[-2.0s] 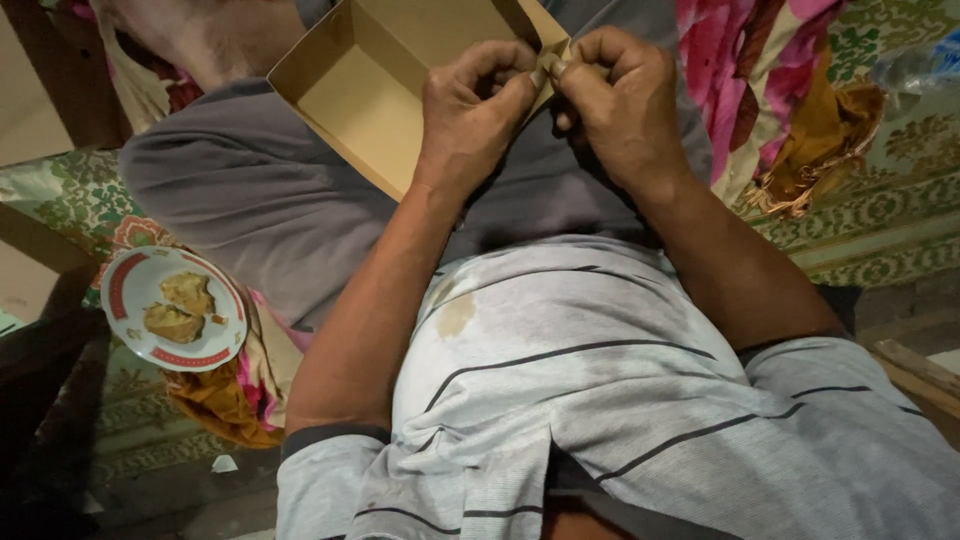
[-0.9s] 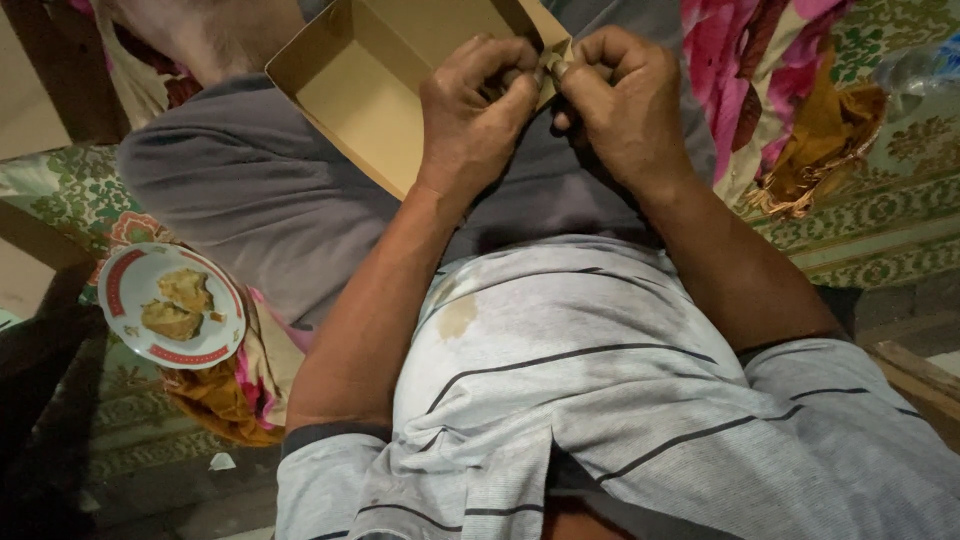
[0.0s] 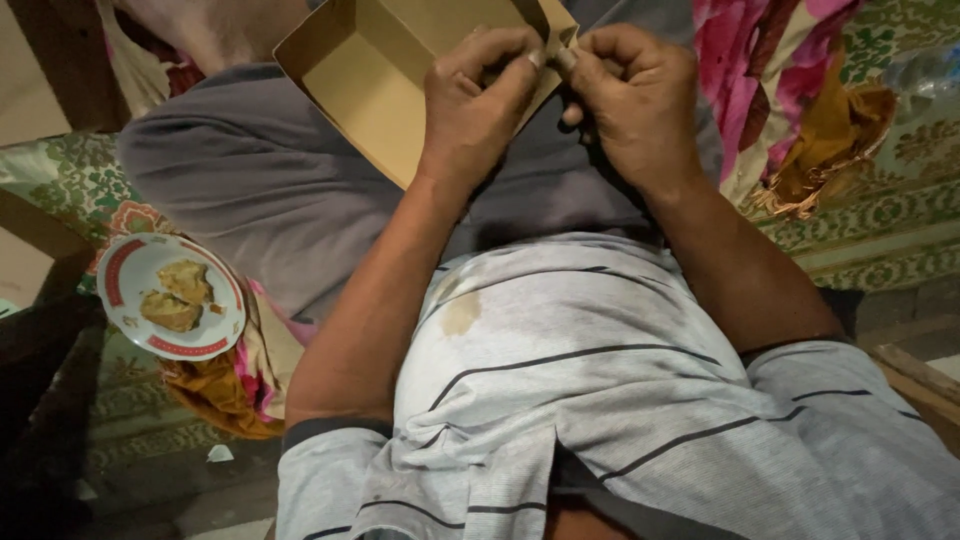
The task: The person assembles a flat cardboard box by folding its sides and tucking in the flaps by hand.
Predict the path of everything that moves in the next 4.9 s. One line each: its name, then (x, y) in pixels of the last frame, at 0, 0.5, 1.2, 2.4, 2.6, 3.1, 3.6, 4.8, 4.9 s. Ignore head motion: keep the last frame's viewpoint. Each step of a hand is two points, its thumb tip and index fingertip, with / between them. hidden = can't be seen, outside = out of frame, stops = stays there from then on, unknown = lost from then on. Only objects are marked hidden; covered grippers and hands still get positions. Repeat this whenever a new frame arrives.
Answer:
brown cardboard box: (414, 72) (408, 79) (411, 87) (397, 95) (397, 96) (399, 87) (386, 96) (383, 105) (382, 105)
left hand: (531, 63)/(541, 56) (526, 50)/(542, 36) (529, 76)/(541, 45) (531, 81)/(543, 65) (532, 83)/(540, 66) (513, 84)/(524, 65) (506, 81)/(517, 69) (510, 92)/(511, 79) (511, 92)/(512, 78)
right hand: (566, 57)/(566, 61) (557, 58)/(561, 65) (566, 55)/(568, 65) (562, 54)/(568, 67) (563, 55)/(569, 67) (548, 64)/(550, 66) (541, 59)/(540, 67) (543, 71)/(549, 82) (543, 70)/(548, 79)

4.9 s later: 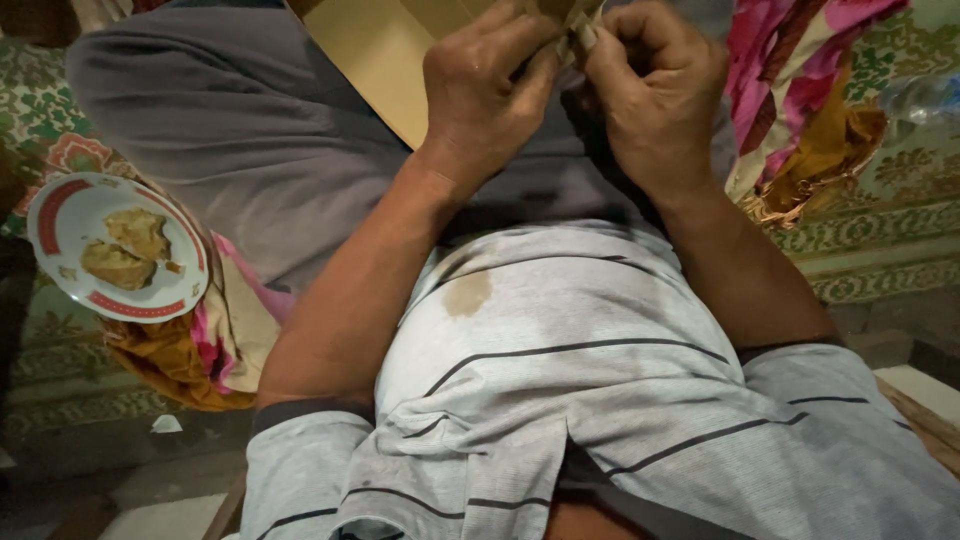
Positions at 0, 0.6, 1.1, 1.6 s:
right hand: (590, 36)/(593, 46) (586, 34)/(591, 45) (590, 31)/(598, 34) (588, 43)/(599, 22)

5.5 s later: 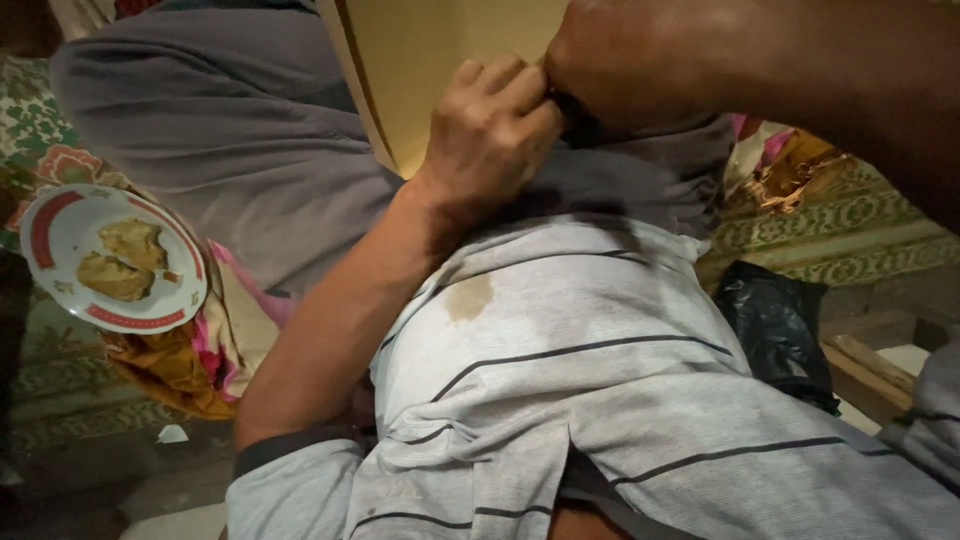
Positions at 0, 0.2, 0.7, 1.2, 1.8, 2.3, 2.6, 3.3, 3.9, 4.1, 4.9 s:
brown cardboard box: (438, 60) (438, 54) (431, 45) (431, 47) (434, 49) (423, 50) (414, 53) (410, 39) outside outside outside
left hand: (559, 109)/(552, 115) (559, 112)/(552, 110) (548, 99)/(550, 92) (548, 91)/(544, 85) (519, 82)/(530, 59) (549, 86)/(556, 87) (549, 82)/(569, 80) (549, 23)/(568, 21) (610, 4)/outside outside (604, 23)/(629, 2)

